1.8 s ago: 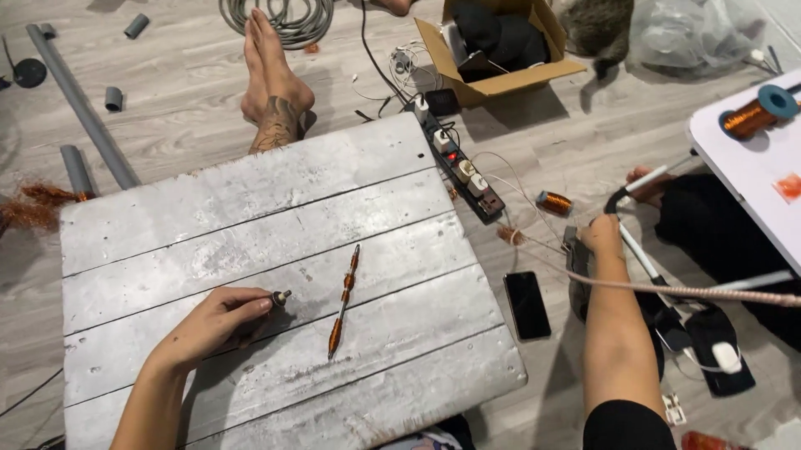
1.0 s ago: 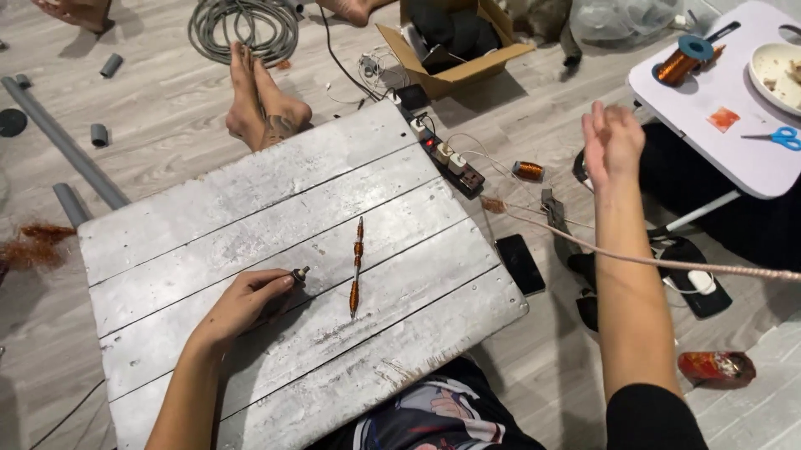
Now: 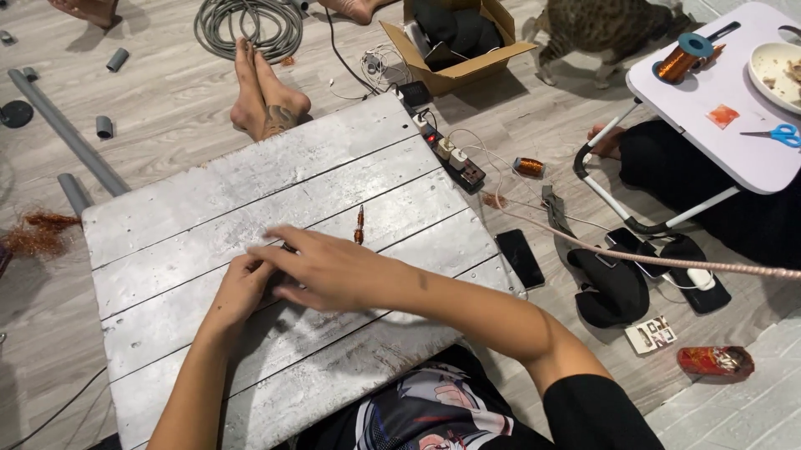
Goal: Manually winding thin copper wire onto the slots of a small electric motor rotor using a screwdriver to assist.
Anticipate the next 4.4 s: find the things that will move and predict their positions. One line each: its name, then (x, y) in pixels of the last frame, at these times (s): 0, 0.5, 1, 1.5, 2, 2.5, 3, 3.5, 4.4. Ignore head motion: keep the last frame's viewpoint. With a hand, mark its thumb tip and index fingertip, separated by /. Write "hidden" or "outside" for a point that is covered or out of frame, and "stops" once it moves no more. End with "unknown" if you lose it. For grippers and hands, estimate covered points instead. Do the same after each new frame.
small grey rotor with copper winding: (278, 256) (259, 252) (264, 285) (260, 259) (255, 255) (250, 253) (266, 274) (270, 283) (237, 256)
thin screwdriver rod wrapped in copper wire: (359, 233) (359, 233) (359, 233) (359, 233) (359, 233) (359, 233) (359, 233) (359, 233) (294, 243)
left hand: (282, 259)/(294, 269) (270, 260)/(276, 258) (272, 297)/(269, 297) (274, 265)/(266, 267) (272, 258)/(261, 248) (266, 262)/(255, 245) (276, 283)/(259, 265) (288, 285)/(276, 273) (252, 260)/(247, 254)
right hand: (287, 289)/(256, 252) (281, 261)/(278, 231) (289, 269)/(286, 272) (277, 259)/(276, 255) (278, 260)/(280, 257) (281, 259)/(284, 260) (284, 263)/(284, 265) (281, 270)/(289, 270) (291, 270)/(278, 255)

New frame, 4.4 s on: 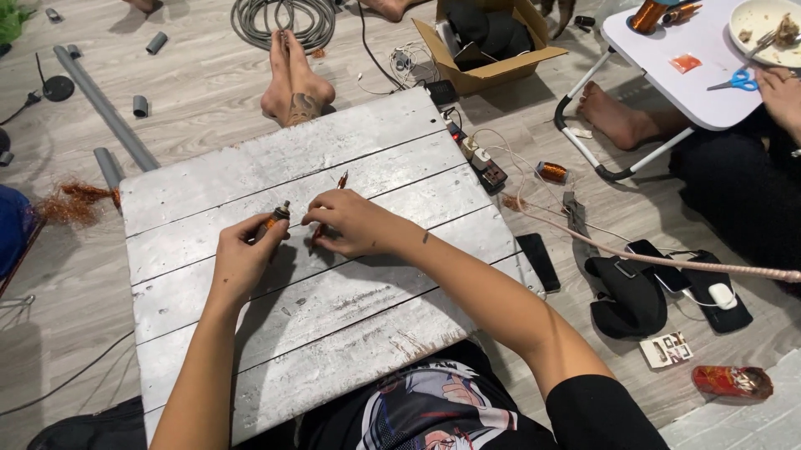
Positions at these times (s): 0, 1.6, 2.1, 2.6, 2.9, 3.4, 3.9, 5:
small grey rotor with copper winding: (274, 220) hidden hidden hidden (249, 244) (279, 233) (291, 267) (282, 228)
thin screwdriver rod wrapped in copper wire: (328, 212) (373, 162) (380, 157) (379, 167) (386, 154) stops
right hand: (322, 239)/(311, 224) (374, 164)/(372, 162) (378, 156)/(379, 156) (389, 168)/(377, 163) (317, 225)/(304, 205) (311, 232)/(309, 223) (313, 248)/(315, 248) (314, 250)/(318, 248)

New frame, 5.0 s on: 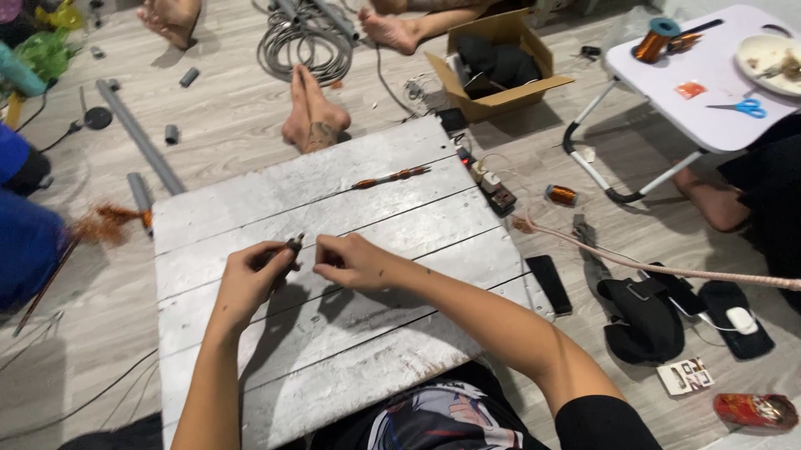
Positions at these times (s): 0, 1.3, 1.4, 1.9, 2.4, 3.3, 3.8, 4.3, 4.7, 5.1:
small grey rotor with copper winding: (289, 249) (292, 257) (288, 254) (324, 296) (297, 252) (324, 281) stops
left hand: (293, 255)/(295, 253) (298, 261)/(299, 263) (292, 259)/(294, 259) (333, 302)/(317, 282) (304, 260)/(307, 260) (329, 286)/(328, 289) (331, 289)/(328, 295) (332, 292)/(331, 296) stops
right hand: (318, 270)/(323, 268) (318, 270)/(320, 268) (317, 268)/(319, 268) (329, 274)/(332, 274) (325, 263)/(328, 261) (410, 106)/(407, 61) (442, 72)/(435, 29) stops

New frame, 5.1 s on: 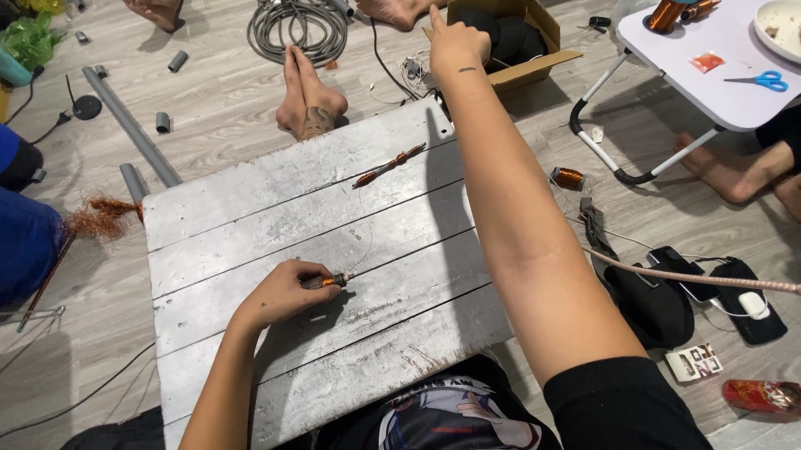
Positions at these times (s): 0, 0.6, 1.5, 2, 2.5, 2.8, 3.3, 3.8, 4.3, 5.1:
small grey rotor with copper winding: (327, 281) (325, 282) (289, 263) (292, 269) (326, 294) (302, 267) (293, 253) (298, 251) (317, 260) (317, 260)
left hand: (337, 293)/(333, 293) (336, 292)/(333, 290) (307, 272)/(303, 270) (303, 278)/(301, 278) (332, 307)/(320, 310) (317, 276)/(306, 275) (306, 257)/(303, 262) (309, 256)/(309, 263) (330, 266)/(321, 273) (330, 267)/(319, 270)
right hand: (447, 53)/(436, 9) (443, 56)/(428, 11) (314, 267)/(309, 260) (315, 267)/(314, 267) (319, 273)/(323, 272) (317, 269)/(319, 268) (320, 266)/(320, 263) (402, 89)/(399, 36) (436, 70)/(426, 13) (424, 68)/(417, 16)

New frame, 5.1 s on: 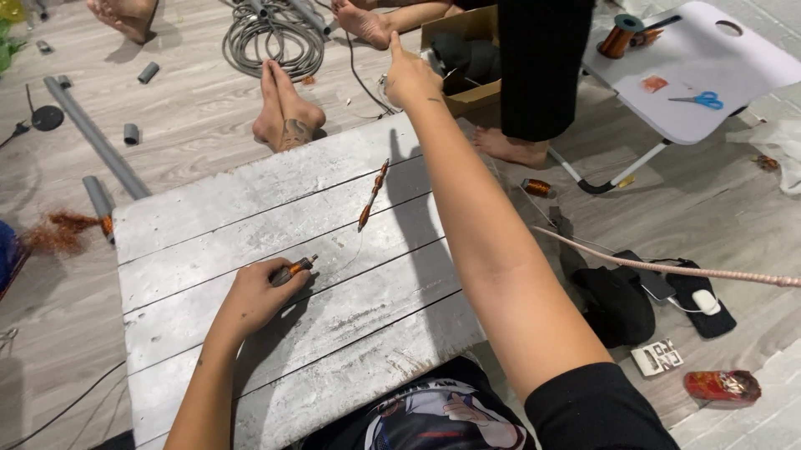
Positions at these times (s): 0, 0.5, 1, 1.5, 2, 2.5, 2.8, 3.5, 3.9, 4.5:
small grey rotor with copper winding: (294, 269) (296, 270) (290, 274) (291, 272) (292, 275) (287, 277) (275, 269) (304, 301) (279, 269) (287, 285)
left hand: (308, 276)/(297, 279) (310, 276)/(298, 281) (305, 279)/(294, 282) (304, 280)/(294, 283) (305, 282)/(295, 285) (301, 284)/(294, 281) (294, 275)/(286, 269) (312, 315)/(308, 313) (299, 278)/(285, 275) (294, 301)/(294, 289)
right hand: (401, 82)/(395, 33) (397, 81)/(392, 28) (413, 79)/(409, 20) (438, 65)/(438, 13) (414, 84)/(402, 36) (318, 157)/(259, 107) (293, 262)/(270, 215) (313, 282)/(318, 282) (300, 275)/(305, 274) (308, 274)/(306, 275)

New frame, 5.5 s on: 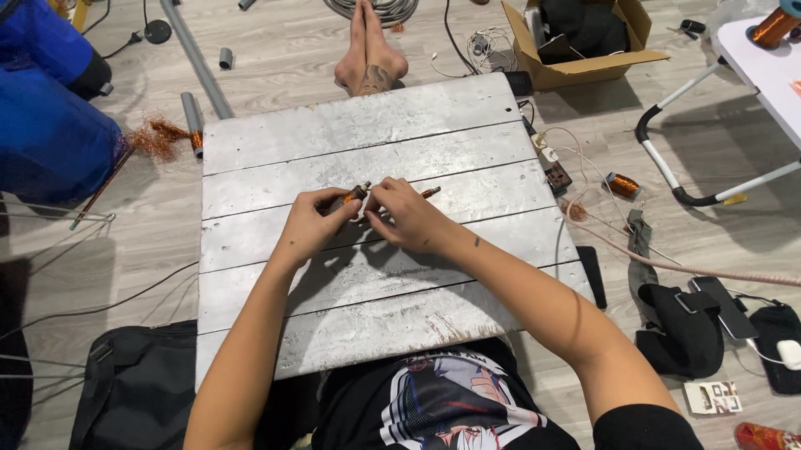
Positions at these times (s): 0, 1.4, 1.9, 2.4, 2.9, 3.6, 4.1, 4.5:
small grey rotor with copper winding: (347, 199) (283, 168) (238, 154) (181, 158) (251, 170) (352, 208) (359, 220) (346, 212)
thin screwdriver rod wrapped in copper wire: (419, 196) (408, 187) (442, 162) (481, 147) (449, 174) stops
left hand: (359, 205)/(355, 200) (298, 166)/(299, 170) (248, 144)/(253, 153) (190, 151)/(197, 158) (273, 169)/(270, 168) (369, 216)/(360, 205) (374, 240)/(357, 230) (352, 233)/(347, 227)
right hand: (371, 215)/(374, 212) (404, 187)/(400, 188) (421, 168)/(427, 168) (464, 145)/(468, 147) (438, 172)/(441, 164) (377, 214)/(379, 214) (374, 219)/(375, 215) (369, 219)/(376, 219)

